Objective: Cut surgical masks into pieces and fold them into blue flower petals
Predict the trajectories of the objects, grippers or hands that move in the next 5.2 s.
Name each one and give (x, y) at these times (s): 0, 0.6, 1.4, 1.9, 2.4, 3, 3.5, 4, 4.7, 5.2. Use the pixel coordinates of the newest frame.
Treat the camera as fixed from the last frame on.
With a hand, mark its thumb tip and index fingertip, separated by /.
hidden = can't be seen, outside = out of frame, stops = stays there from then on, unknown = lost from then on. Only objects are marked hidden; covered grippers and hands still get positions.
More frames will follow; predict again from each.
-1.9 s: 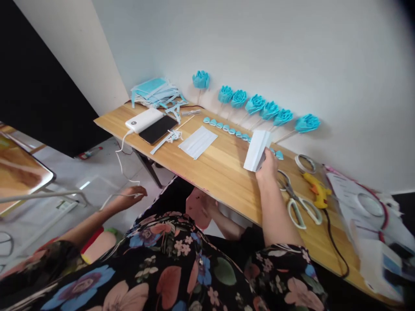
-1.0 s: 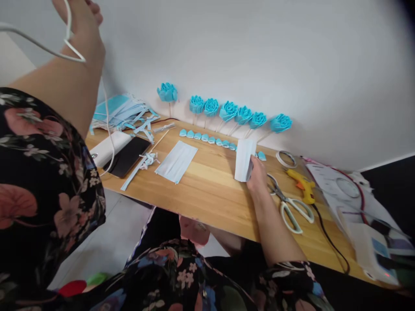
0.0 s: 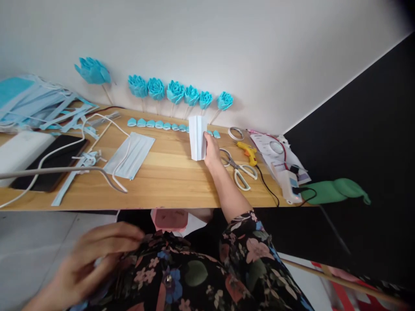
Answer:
blue and white trimmed surgical mask: (198, 137) (196, 137) (191, 137) (190, 136) (181, 125) (175, 120) (183, 130) (188, 133) (181, 142) (184, 144)
left hand: (124, 255)/(150, 243) (196, 129)/(194, 132) (180, 128)/(179, 133) (178, 126)/(177, 132) (169, 117)/(168, 121) (163, 113)/(162, 117) (175, 121)/(173, 125) (179, 124)/(178, 126) (172, 135)/(173, 126) (174, 143)/(177, 125)
right hand: (205, 130)/(203, 136) (204, 129)/(200, 136) (216, 128)/(200, 131) (211, 127)/(200, 133) (192, 136)/(195, 143) (187, 141)/(191, 147) (200, 131)/(191, 131) (200, 133)/(201, 138) (192, 137)/(194, 132) (198, 134)/(200, 128)

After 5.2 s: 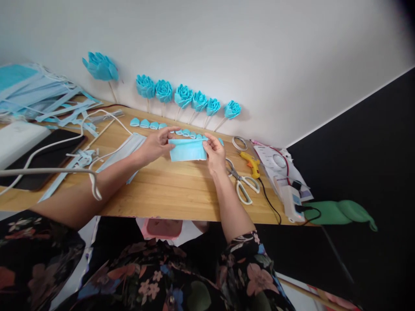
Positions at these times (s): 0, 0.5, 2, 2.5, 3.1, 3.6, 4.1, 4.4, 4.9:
blue and white trimmed surgical mask: (187, 150) (183, 157) (185, 150) (189, 147) (190, 148) (190, 147) (187, 143) (184, 131) (189, 137)
left hand: (177, 148)/(181, 130) (184, 150)/(181, 154) (179, 139)/(174, 142) (178, 141)/(172, 143) (181, 141)/(176, 145) (180, 139)/(176, 143) (176, 136)/(170, 141) (170, 129)/(166, 133) (177, 134)/(171, 138)
right hand: (203, 141)/(204, 135) (197, 143)/(194, 135) (193, 146)/(195, 148) (206, 138)/(204, 145) (208, 139)/(207, 145) (209, 138)/(207, 145) (205, 138)/(203, 138) (193, 146)/(192, 140) (201, 141)/(202, 148)

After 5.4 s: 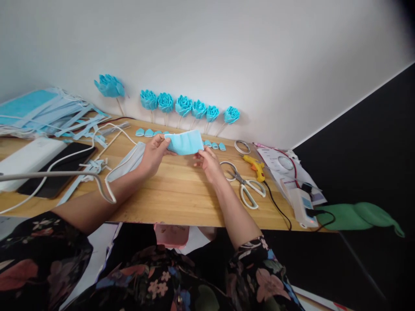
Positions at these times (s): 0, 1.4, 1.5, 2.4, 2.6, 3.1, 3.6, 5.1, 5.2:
blue and white trimmed surgical mask: (185, 143) (189, 152) (189, 151) (190, 151) (189, 151) (188, 151) (194, 141) (185, 152) (185, 152)
left hand: (173, 137)/(169, 142) (178, 143)/(173, 148) (178, 143)/(172, 148) (179, 144)/(174, 149) (179, 144)/(174, 149) (179, 145)/(173, 150) (173, 140)/(172, 149) (179, 146)/(178, 147) (178, 146)/(176, 147)
right hand: (198, 150)/(198, 149) (208, 145)/(208, 156) (208, 145)/(209, 156) (207, 145)/(207, 156) (207, 145)/(207, 156) (206, 146)/(205, 155) (219, 142)/(215, 152) (197, 149)/(200, 139) (196, 150)/(200, 140)

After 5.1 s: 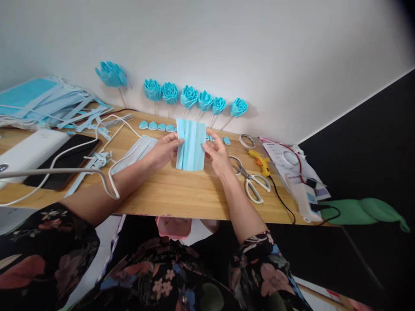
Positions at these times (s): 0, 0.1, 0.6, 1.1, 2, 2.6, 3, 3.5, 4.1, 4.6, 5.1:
blue and white trimmed surgical mask: (191, 145) (191, 145) (190, 144) (191, 147) (191, 148) (190, 149) (189, 149) (194, 155) (185, 164) (189, 159) (196, 148)
left hand: (185, 140)/(183, 140) (183, 139)/(181, 140) (179, 137)/(182, 133) (179, 137)/(177, 137) (179, 134)/(174, 139) (179, 132)/(173, 138) (180, 135)/(176, 139) (193, 147)/(192, 139) (192, 151)/(187, 156) (193, 152)/(190, 157) (186, 142)/(179, 146)
right hand: (204, 143)/(205, 133) (203, 144)/(206, 133) (206, 142)/(205, 139) (204, 142)/(205, 142) (206, 139)/(206, 145) (206, 140)/(205, 146) (205, 141)/(203, 143) (197, 146)/(198, 147) (195, 149)/(196, 151) (197, 147)/(197, 144) (211, 138)/(212, 147)

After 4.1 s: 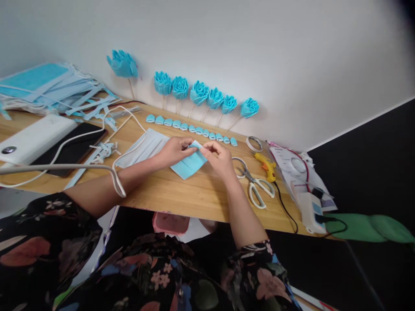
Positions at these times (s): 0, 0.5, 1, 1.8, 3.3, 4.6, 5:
blue and white trimmed surgical mask: (189, 162) (194, 157) (202, 147) (206, 148) (187, 141) (202, 146) (200, 140)
left hand: (199, 149)/(193, 153) (198, 151)/(195, 155) (193, 139)/(185, 142) (196, 142)/(189, 144) (186, 126)/(179, 138) (196, 148)/(191, 151) (190, 135)/(183, 138)
right hand: (201, 148)/(201, 149) (204, 146)/(204, 142) (219, 137)/(218, 147) (223, 137)/(221, 143) (180, 160)/(191, 167) (215, 131)/(214, 140) (220, 131)/(216, 137)

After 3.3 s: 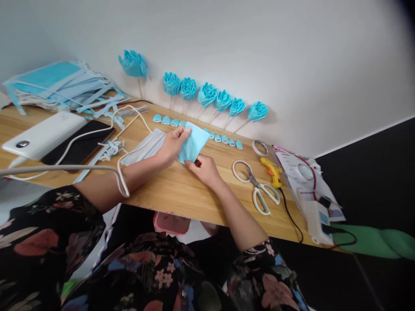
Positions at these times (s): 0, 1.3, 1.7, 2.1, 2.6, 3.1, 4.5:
blue and white trimmed surgical mask: (193, 143) (207, 148) (206, 142) (206, 142) (206, 141) (207, 141) (208, 134)
left hand: (193, 128)/(185, 139) (202, 150)/(196, 153) (196, 137)/(189, 139) (197, 136)/(191, 137) (194, 134)/(189, 136) (196, 136)/(190, 139) (200, 133)/(194, 139)
right hand: (185, 162)/(195, 168) (222, 134)/(220, 143) (227, 133)/(222, 140) (227, 133)/(221, 142) (227, 134)/(222, 145) (228, 135)/(224, 144) (206, 142)/(201, 141)

